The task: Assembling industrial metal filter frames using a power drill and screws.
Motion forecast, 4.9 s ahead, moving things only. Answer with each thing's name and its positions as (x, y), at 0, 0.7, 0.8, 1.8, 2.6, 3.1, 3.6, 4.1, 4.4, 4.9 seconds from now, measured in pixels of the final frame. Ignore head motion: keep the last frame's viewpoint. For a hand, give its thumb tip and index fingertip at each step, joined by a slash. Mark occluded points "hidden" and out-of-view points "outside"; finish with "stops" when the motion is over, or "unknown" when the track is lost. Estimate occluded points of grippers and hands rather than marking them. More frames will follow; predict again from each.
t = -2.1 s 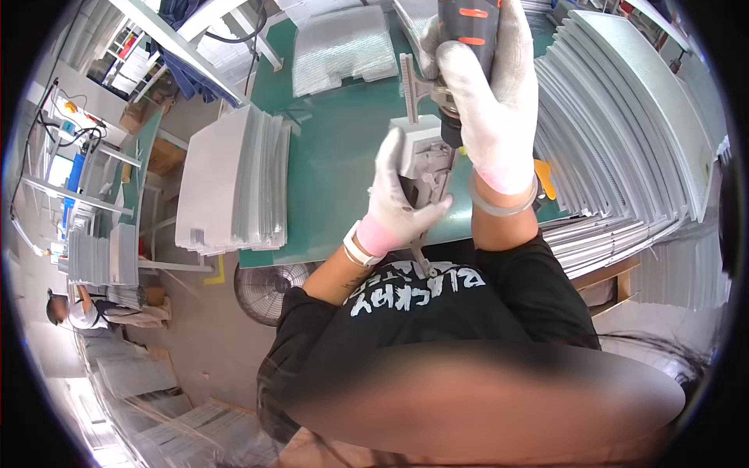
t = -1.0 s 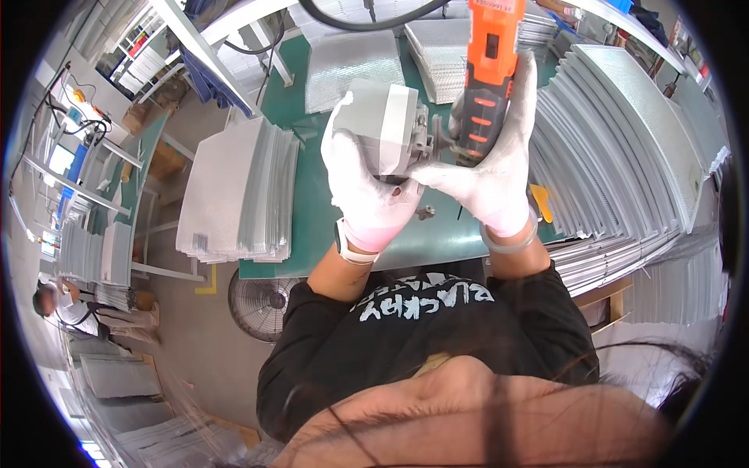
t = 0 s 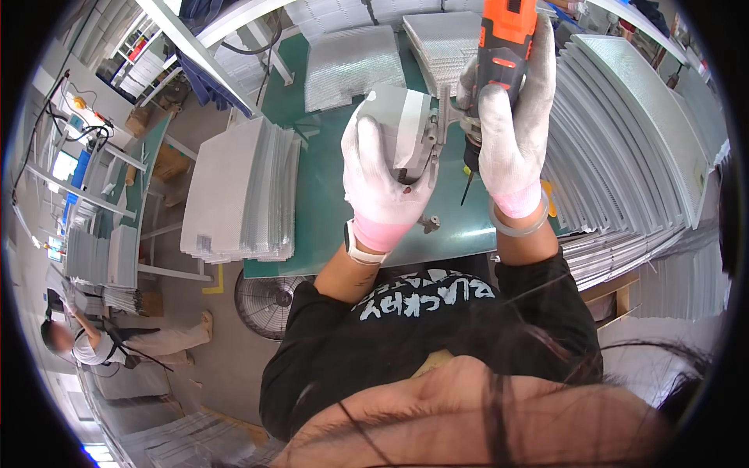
orange power drill with grey screw feeder: (470, 111) (455, 105) (458, 106) (448, 96) (464, 99) (474, 98) (466, 95) (459, 95) (472, 98) (474, 92)
left hand: (428, 154)/(361, 111) (426, 137)/(332, 90) (427, 136)/(334, 88) (419, 134)/(323, 100) (435, 150)/(356, 106) (434, 152)/(351, 108) (433, 142)/(350, 98) (435, 131)/(337, 86) stops
right hand: (491, 86)/(537, 20) (461, 83)/(545, 17) (468, 80)/(559, 21) (451, 91)/(506, 15) (481, 72)/(535, 2) (504, 91)/(571, 16) (470, 68)/(531, 0) (484, 92)/(545, 26) (502, 123)/(605, 54) (464, 93)/(545, 17)

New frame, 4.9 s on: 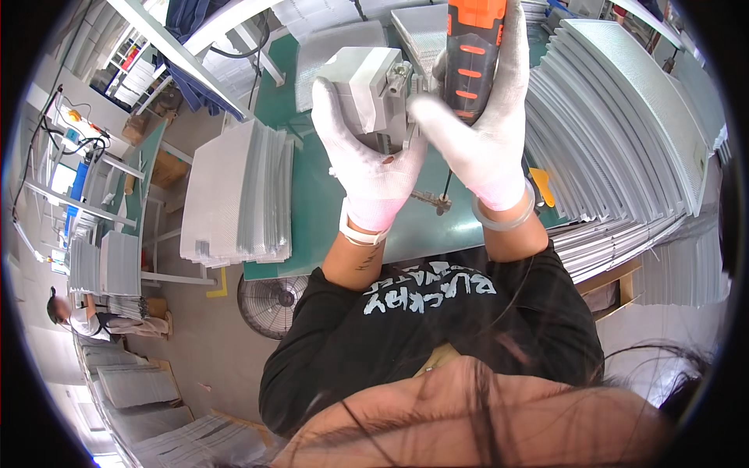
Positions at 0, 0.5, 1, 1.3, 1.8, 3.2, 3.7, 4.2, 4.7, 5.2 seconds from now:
orange power drill with grey screw feeder: (451, 84) (449, 89) (451, 86) (436, 76) (467, 44) hidden hidden outside stops
left hand: (418, 125)/(316, 85) (418, 127)/(318, 89) (418, 122)/(325, 97) (419, 118)/(324, 82) (413, 137)/(310, 82) (198, 279)/(217, 194) (171, 428)/(161, 459) outside (434, 236)/(441, 210) (526, 98)/(517, 67)
right hand: (438, 86)/outside (412, 120)/(511, 12) (420, 105)/(511, 13) (437, 76)/outside outside (514, 33)/outside unknown

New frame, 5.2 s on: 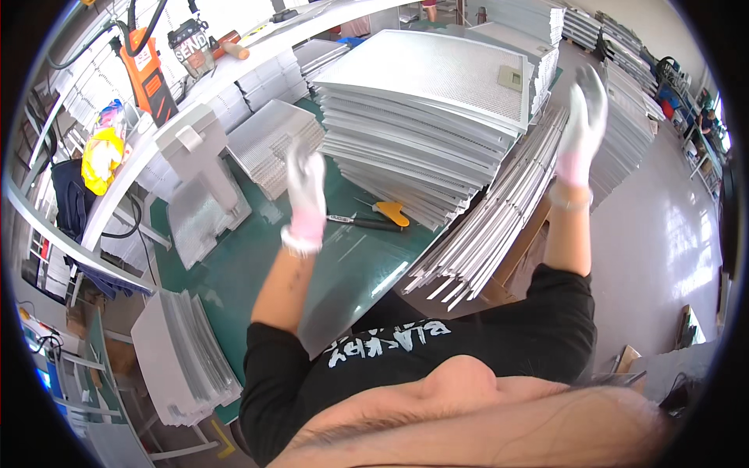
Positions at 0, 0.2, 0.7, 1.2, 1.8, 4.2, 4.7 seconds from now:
orange power drill with grey screw feeder: (167, 117) (167, 117) (167, 117) (167, 117) hidden (195, 225) (217, 304)
stack of metal filter frames: (427, 76) (420, 76) (424, 74) (443, 105) (350, 341) (341, 413) (341, 413)
left hand: (324, 166)/(309, 142) (316, 83)/(319, 75) (313, 71)/(321, 69) (322, 119)/(311, 98) (330, 398)/(314, 380) (288, 421)/(296, 411) (318, 403)/(316, 399)
right hand: (567, 90)/(578, 75) (519, 73)/(525, 68) (524, 62)/(520, 54) (572, 96)/(551, 85) (422, 303)/(411, 295) (117, 168)/(114, 171) (150, 297)/(133, 263)

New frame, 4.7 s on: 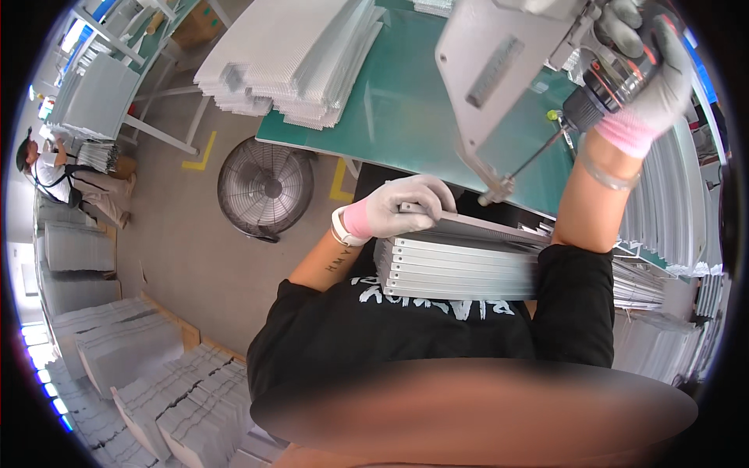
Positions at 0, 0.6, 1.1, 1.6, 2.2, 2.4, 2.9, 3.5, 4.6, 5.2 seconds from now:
orange power drill with grey screw feeder: (591, 64) (601, 29) (518, 76) (513, 91) (515, 99) (513, 100) (494, 101) (586, 71) (561, 64) (539, 83)
metal mesh filter frame: (477, 228) (477, 206) (474, 205) (471, 204) (458, 209) (454, 209) (451, 211) (481, 170) stops
metal mesh filter frame: hidden hidden hidden hidden hidden hidden hidden (460, 234) (477, 217) (486, 219)
left hand: (431, 225)/(432, 218) (426, 199)/(425, 196) (433, 192)/(435, 181) (427, 192)/(430, 192) (427, 199)/(424, 204) (428, 201)/(423, 208) (428, 199)/(423, 201) (403, 243)/(420, 219) (437, 229)/(442, 214) (438, 198)/(437, 196)

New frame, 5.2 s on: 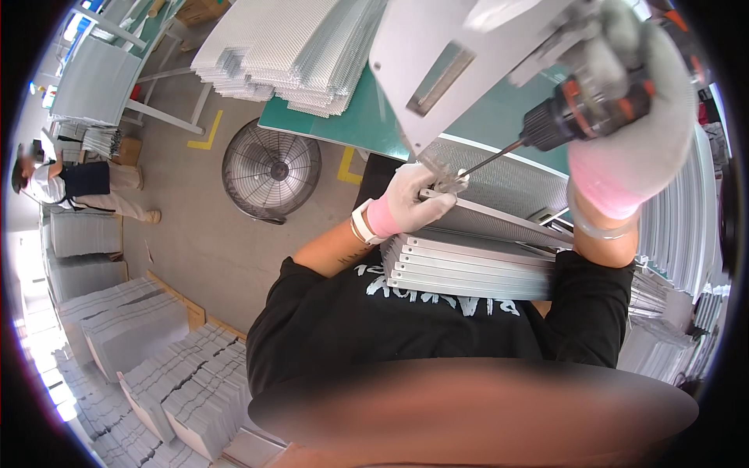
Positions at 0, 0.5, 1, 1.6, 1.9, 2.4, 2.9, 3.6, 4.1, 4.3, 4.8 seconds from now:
orange power drill with grey screw feeder: (568, 88) (548, 101) (534, 100) (530, 108) (536, 108) (549, 119) (547, 130) (575, 81) (627, 69) (628, 71) (611, 73)
metal mesh filter frame: (497, 225) (491, 227) (490, 225) (493, 226) (492, 230) (488, 234) (490, 240) (489, 236) (501, 200) stops
metal mesh filter frame: hidden hidden hidden hidden hidden hidden hidden hidden hidden (498, 189) (491, 239)
left hand: (448, 199)/(447, 198) (448, 207)/(442, 204) (450, 219)/(473, 193) (448, 237)/(445, 223) (449, 241)/(439, 225) (449, 235)/(449, 235) (449, 233)/(449, 238) (453, 231)/(454, 230) (436, 159)/(417, 112) (410, 174)/(420, 158) (435, 245)/(465, 215)
right hand: (624, 33)/(611, 34) (607, 59)/(595, 67) (557, 75)/(547, 4) (581, 60)/(577, 98) (578, 74)/(578, 94) (536, 114)/(540, 98) (512, 133)/(526, 91) (660, 64)/(637, 37) unknown

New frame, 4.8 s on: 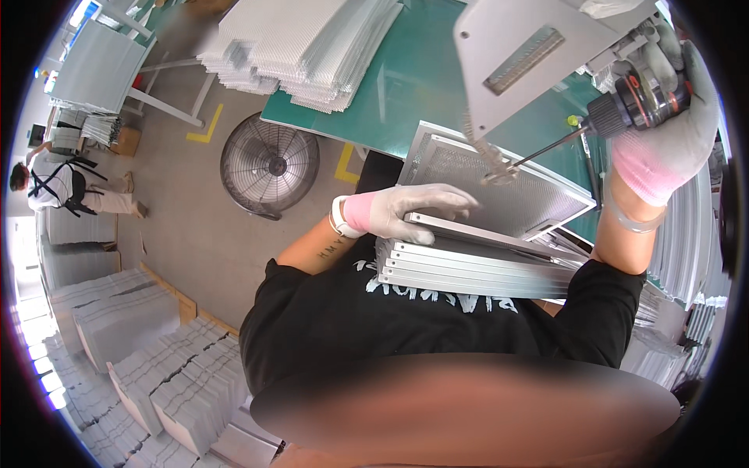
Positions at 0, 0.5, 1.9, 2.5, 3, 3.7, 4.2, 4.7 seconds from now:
orange power drill with grey screw feeder: (614, 82) (581, 110) (611, 172) (604, 139) (545, 115) (494, 97) (506, 98) (614, 99)
metal mesh filter frame: (489, 239) (490, 238) (490, 244) (489, 241) (486, 237) (479, 239) (486, 243) (497, 203)
left hand: (433, 241)/(465, 214) (442, 235)/(450, 233) (436, 242)/(457, 226) (431, 230)/(440, 229) (439, 224)/(454, 225) (447, 226)/(458, 232) (448, 228)/(460, 227) (423, 211)/(422, 188)

